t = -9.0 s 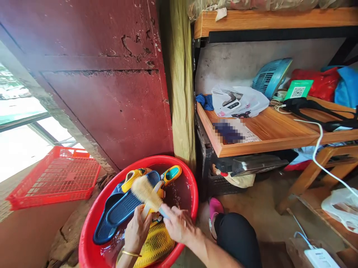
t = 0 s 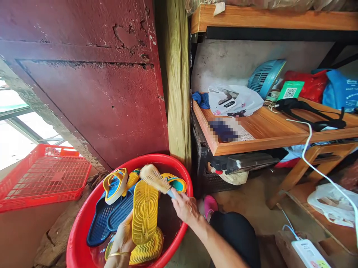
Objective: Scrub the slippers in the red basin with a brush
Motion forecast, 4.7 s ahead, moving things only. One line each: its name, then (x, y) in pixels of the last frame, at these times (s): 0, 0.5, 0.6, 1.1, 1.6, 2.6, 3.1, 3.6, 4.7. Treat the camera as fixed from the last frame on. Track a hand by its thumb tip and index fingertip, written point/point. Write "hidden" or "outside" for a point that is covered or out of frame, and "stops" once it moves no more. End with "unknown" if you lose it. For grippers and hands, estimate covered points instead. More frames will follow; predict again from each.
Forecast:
wooden scrub brush with blue handle: (158, 181) (162, 180) (162, 177) (169, 171) (169, 174) (169, 174) (171, 172) stops
small yellow slipper with teal insole: (145, 211) (146, 216) (147, 218) (154, 212) (162, 213) (156, 216) (122, 164) (120, 179) (124, 173)
left hand: (142, 209)/(147, 205) (142, 215)/(146, 208) (143, 216)/(147, 210) (152, 217)/(149, 219) (161, 226)/(166, 216) (152, 220)/(155, 217) (121, 174)/(121, 174) (123, 182)/(113, 178) (173, 191)/(168, 193)
right hand: (173, 204)/(170, 192) (176, 203)/(173, 190) (175, 202)/(172, 189) (181, 193)/(178, 183) (181, 194)/(179, 185) (180, 193)/(178, 185) (180, 191)/(179, 184) stops

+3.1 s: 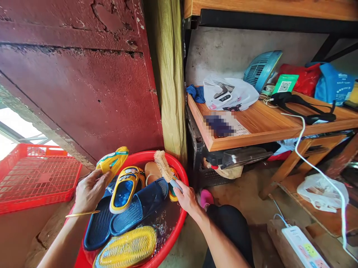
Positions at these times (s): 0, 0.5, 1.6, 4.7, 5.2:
wooden scrub brush with blue handle: (166, 169) (168, 167) (167, 167) (152, 219) (151, 205)
small yellow slipper with teal insole: (111, 164) (111, 179) (118, 170) stops
small yellow slipper with teal insole: (173, 191) (173, 191) (171, 190) (149, 198) (145, 200)
left hand: (112, 174)/(112, 174) (114, 182)/(103, 178) (168, 188)/(164, 190) (148, 203)/(145, 197) (142, 201)/(144, 198)
right hand: (176, 188)/(174, 181) (177, 185)/(176, 179) (177, 186)/(176, 179) (156, 243)/(153, 222) unknown

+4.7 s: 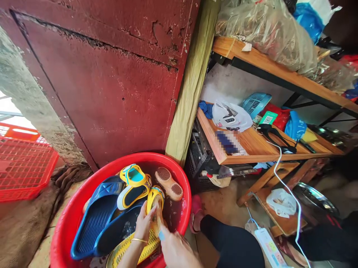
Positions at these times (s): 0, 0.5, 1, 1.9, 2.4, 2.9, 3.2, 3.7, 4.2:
wooden scrub brush with blue handle: (160, 221) (161, 208) (162, 196) (155, 206) (180, 190) (179, 190) (180, 192) (161, 193) hidden
small yellow slipper with teal insole: (155, 201) (154, 203) (148, 214) (156, 212) (131, 180) (126, 181) stops
large yellow slipper with blue insole: (137, 246) (137, 246) (137, 246) (137, 246) (137, 246) (137, 249) (149, 236) (149, 224) (138, 213)
left hand: (154, 206)/(148, 200) (148, 204)/(148, 201) (145, 219)/(144, 216) (150, 226)/(141, 209) (120, 187)/(114, 184) (149, 257)/(155, 231) (156, 245)/(159, 217) (159, 211)/(154, 196) (135, 203)/(141, 197)

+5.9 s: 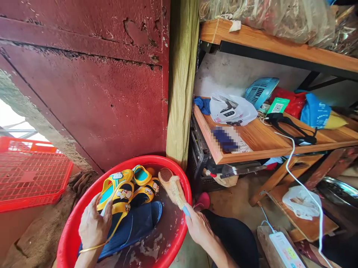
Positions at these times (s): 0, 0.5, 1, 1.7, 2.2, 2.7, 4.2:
wooden scrub brush with blue handle: (178, 194) (177, 204) (169, 207) (172, 189) (171, 187) (158, 220) (169, 188)
large yellow slipper with blue insole: (116, 210) (107, 227) stops
tan slipper with brown tread: (168, 183) (166, 192) (164, 199) (152, 214) (146, 216) (153, 203) (136, 199)
right hand: (189, 215)/(184, 204) (187, 224)/(180, 217) (183, 233)/(177, 219) (182, 215)/(176, 202) (179, 206)/(175, 196) (179, 249)/(168, 230) (178, 210)/(175, 201)

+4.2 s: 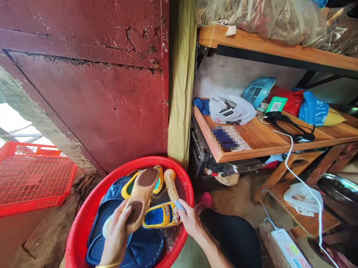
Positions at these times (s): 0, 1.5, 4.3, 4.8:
wooden scrub brush with blue handle: (172, 188) (174, 190) (154, 205) (153, 194)
large yellow slipper with blue insole: (161, 216) (169, 218) (145, 207) (147, 209)
tan slipper with brown tread: (140, 198) (159, 184) stops
left hand: (133, 208)/(132, 200) (164, 220)/(161, 222) (158, 214)/(161, 210) (159, 220)/(162, 215)
right hand: (181, 208)/(178, 200) (184, 215)/(182, 204) (172, 220)/(164, 213) (167, 210)/(162, 201)

